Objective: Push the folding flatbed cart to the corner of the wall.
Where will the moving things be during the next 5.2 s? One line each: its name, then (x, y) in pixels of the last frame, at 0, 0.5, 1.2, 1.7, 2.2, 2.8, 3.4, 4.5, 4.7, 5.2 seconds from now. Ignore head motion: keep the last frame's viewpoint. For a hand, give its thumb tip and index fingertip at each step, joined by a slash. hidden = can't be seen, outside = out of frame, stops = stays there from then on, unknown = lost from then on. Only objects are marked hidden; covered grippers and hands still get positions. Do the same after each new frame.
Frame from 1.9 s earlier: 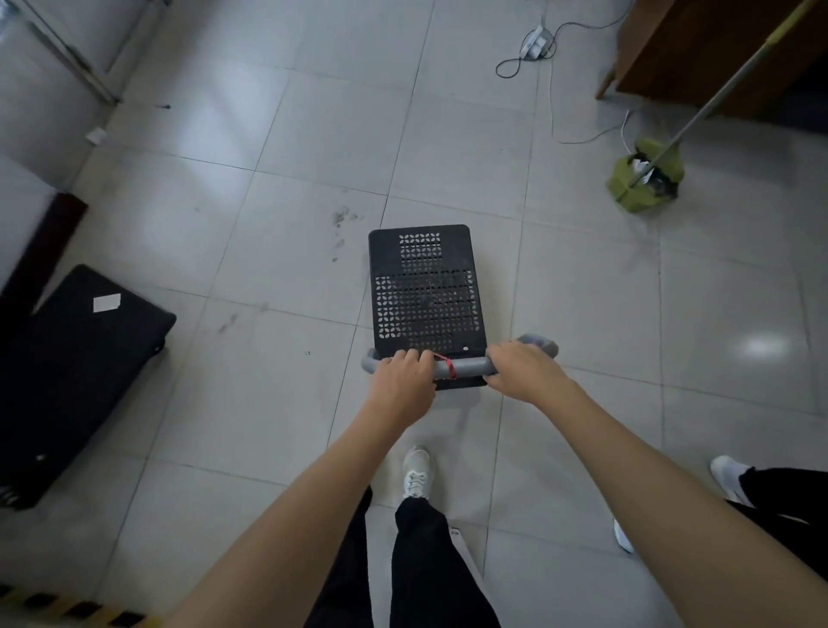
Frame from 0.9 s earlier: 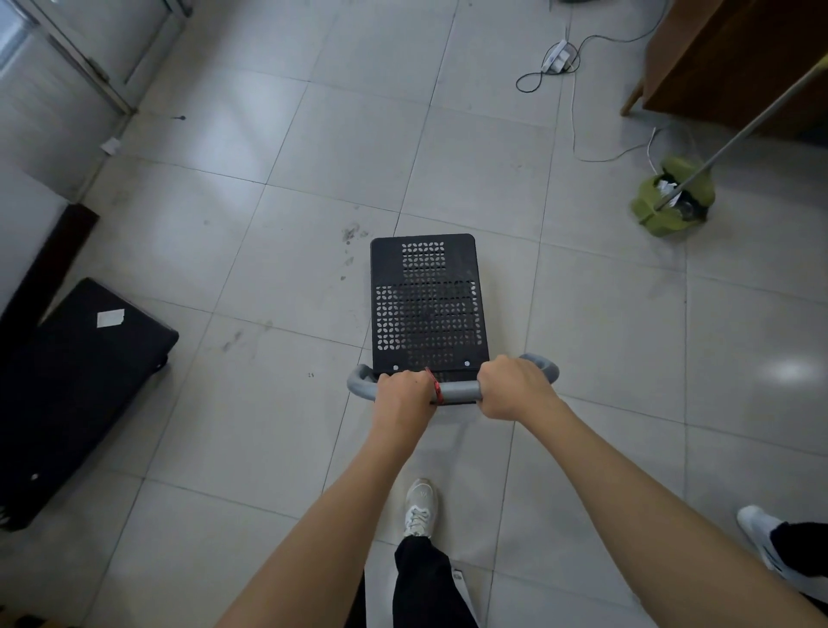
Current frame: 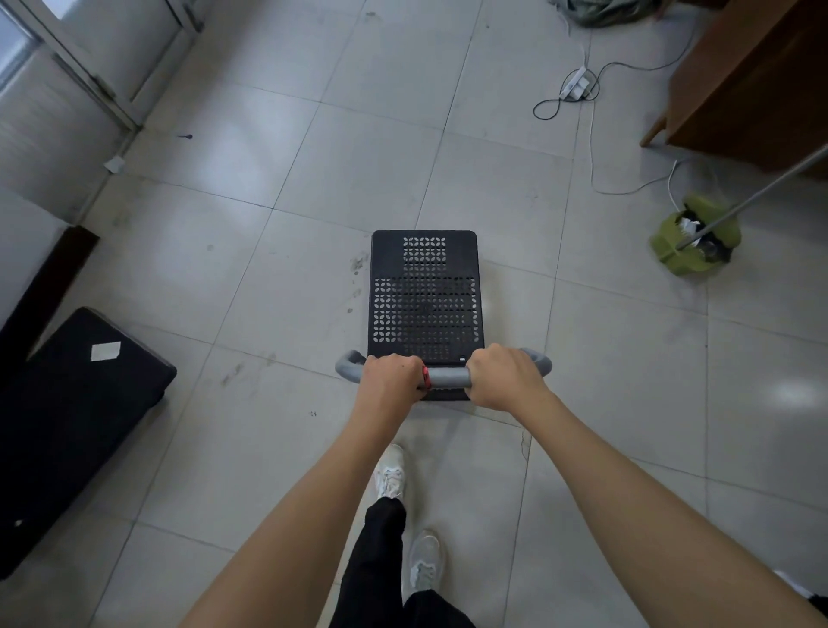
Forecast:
flatbed cart with perforated black deck: (426, 313) (402, 218) (420, 96) (427, 19) outside outside outside outside outside outside
left hand: (418, 377)/(410, 370) (397, 292)/(391, 289) (413, 182)/(404, 179) (415, 108)/(411, 108) (408, 43)/(406, 41) outside outside outside outside outside
right hand: (474, 379)/(478, 375) (449, 296)/(454, 296) (459, 178)/(460, 180) (463, 105)/(464, 109) (451, 39)/(454, 45) outside outside outside outside outside

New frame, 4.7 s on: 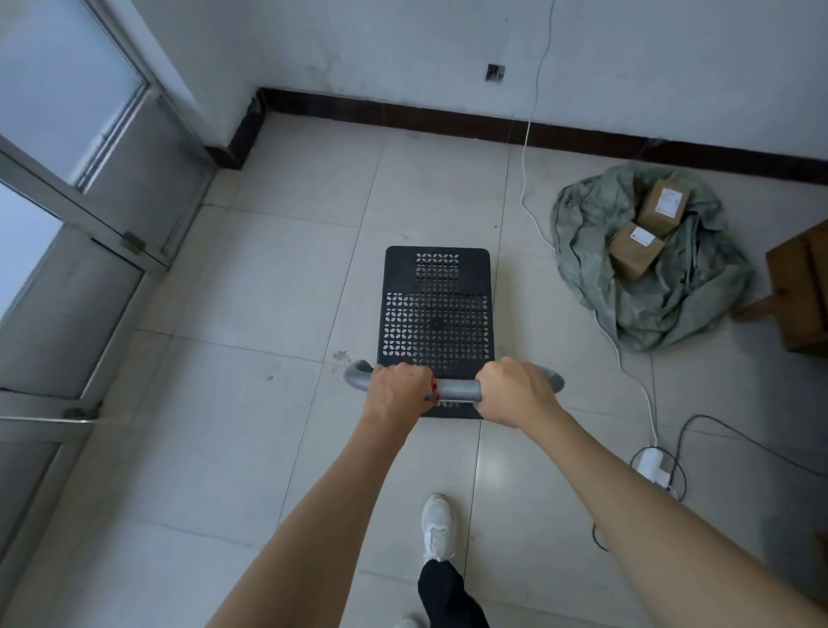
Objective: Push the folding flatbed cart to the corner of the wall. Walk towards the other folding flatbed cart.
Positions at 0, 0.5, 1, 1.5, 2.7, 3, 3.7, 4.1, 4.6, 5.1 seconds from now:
flatbed cart with perforated black deck: (437, 329) (429, 188) (423, 80) (442, 8) outside outside outside outside hidden hidden
left hand: (428, 389)/(416, 379) (422, 265)/(411, 260) (415, 158)/(406, 159) (423, 92)/(415, 91) (432, 23)/(435, 20) outside outside outside outside unknown
right hand: (483, 393)/(485, 392) (471, 264)/(472, 266) (453, 164)/(457, 164) (460, 96)/(464, 94) (456, 18)/(455, 13) outside outside outside outside unknown

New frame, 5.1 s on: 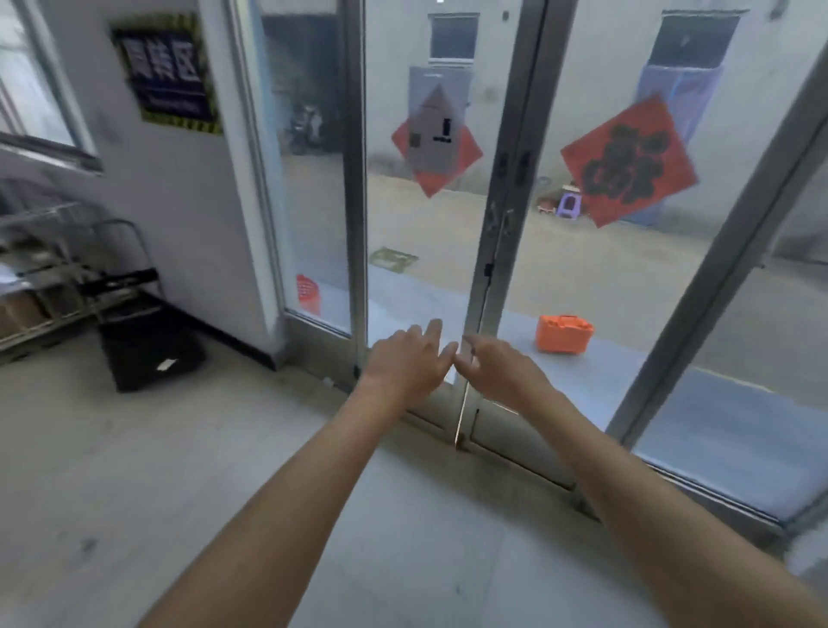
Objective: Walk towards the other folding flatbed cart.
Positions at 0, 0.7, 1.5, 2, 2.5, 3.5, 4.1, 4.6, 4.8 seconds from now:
left hand: (454, 343)/(437, 320) outside outside outside outside outside outside outside outside
right hand: (453, 353)/(463, 340) (14, 332)/(36, 325) outside outside outside outside outside outside/(7, 167) (10, 164)/(26, 167)

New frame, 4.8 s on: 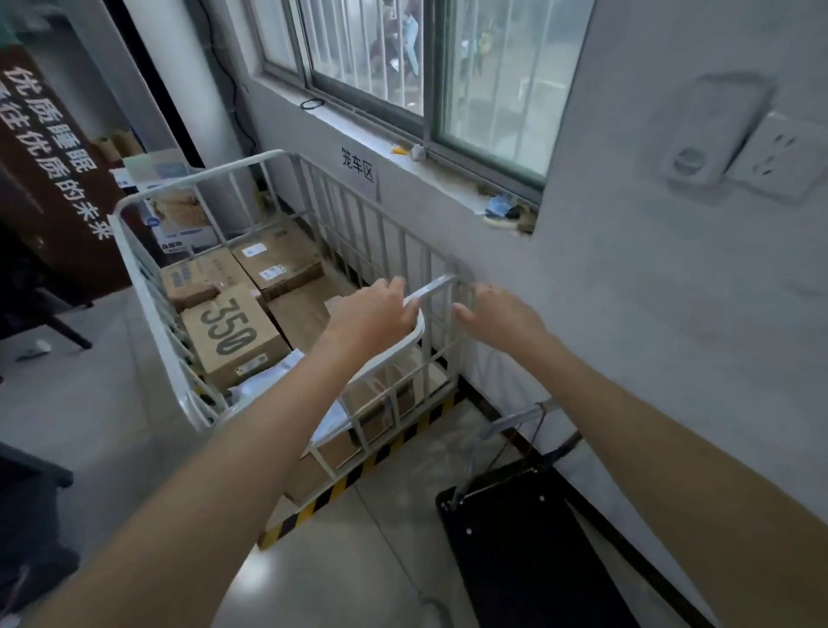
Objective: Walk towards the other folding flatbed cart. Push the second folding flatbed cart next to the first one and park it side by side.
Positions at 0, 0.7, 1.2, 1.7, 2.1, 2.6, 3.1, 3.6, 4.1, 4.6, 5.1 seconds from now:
solid black flatbed cart with white sticker: (530, 557) (530, 557) (530, 557) (530, 557) (537, 449) (549, 466) (552, 490) (566, 585) outside outside outside
left hand: (416, 296)/(397, 294) (529, 270)/(523, 262) (600, 334)/(602, 327) (595, 371)/(598, 364) (565, 397)/(574, 389) (544, 414)/(542, 405) (539, 426)/(540, 423) (523, 539)/(533, 546) outside outside outside
right hand: (456, 303)/(476, 293) (542, 288)/(567, 296) (603, 364)/(634, 383) (579, 384)/(601, 406) (557, 386)/(551, 413) (517, 408)/(520, 418) (509, 440)/(504, 448) (497, 552)/(489, 568) outside outside outside

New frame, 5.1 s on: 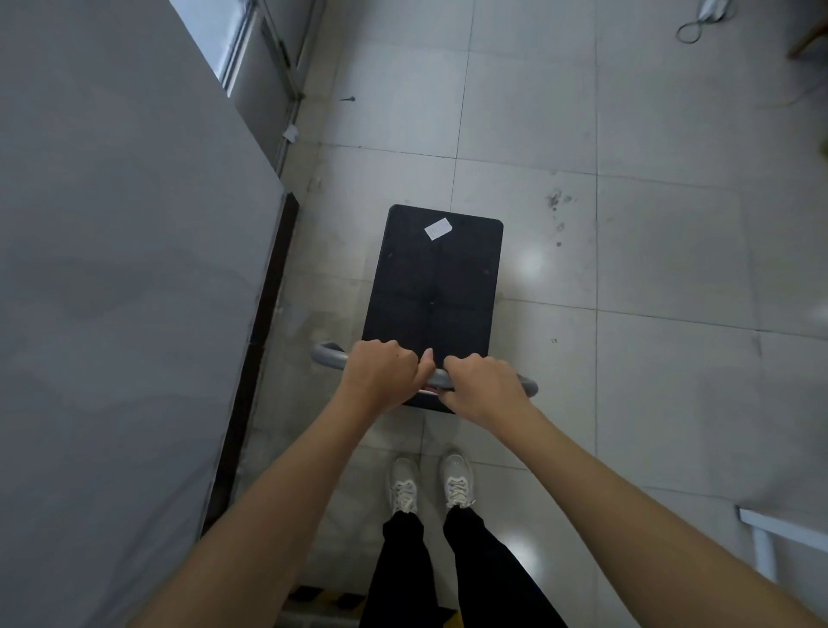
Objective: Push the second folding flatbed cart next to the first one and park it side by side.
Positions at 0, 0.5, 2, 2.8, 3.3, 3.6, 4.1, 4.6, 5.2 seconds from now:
solid black flatbed cart with white sticker: (433, 304) (426, 291) (463, 53) outside outside outside outside outside outside
left hand: (422, 361)/(433, 335) (421, 339)/(434, 310) (475, 21)/(448, 45) outside outside outside outside outside outside
right hand: (439, 383)/(453, 375) (442, 356)/(459, 358) (480, 46)/(502, 53) outside outside outside outside outside outside

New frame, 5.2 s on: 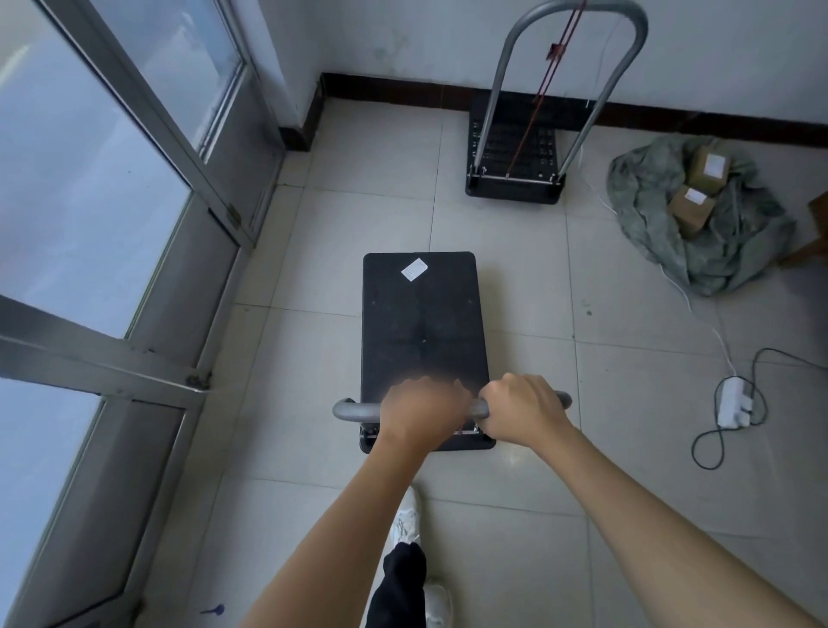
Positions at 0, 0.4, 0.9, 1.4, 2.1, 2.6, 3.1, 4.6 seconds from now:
solid black flatbed cart with white sticker: (423, 344) (411, 267) (418, 188) (418, 124) (393, 59) (401, 20) outside outside
left hand: (456, 391)/(446, 385) (451, 298)/(434, 322) (449, 207)/(432, 230) (431, 131)/(415, 167) (392, 79)/(392, 84) (402, 37)/(410, 35) (414, 12)/outside outside
right hand: (481, 408)/(499, 418) (475, 314)/(490, 325) (459, 228)/(477, 236) (448, 161)/(461, 168) (412, 92)/(422, 97) (421, 50)/(431, 49) (434, 8)/(445, 9) outside

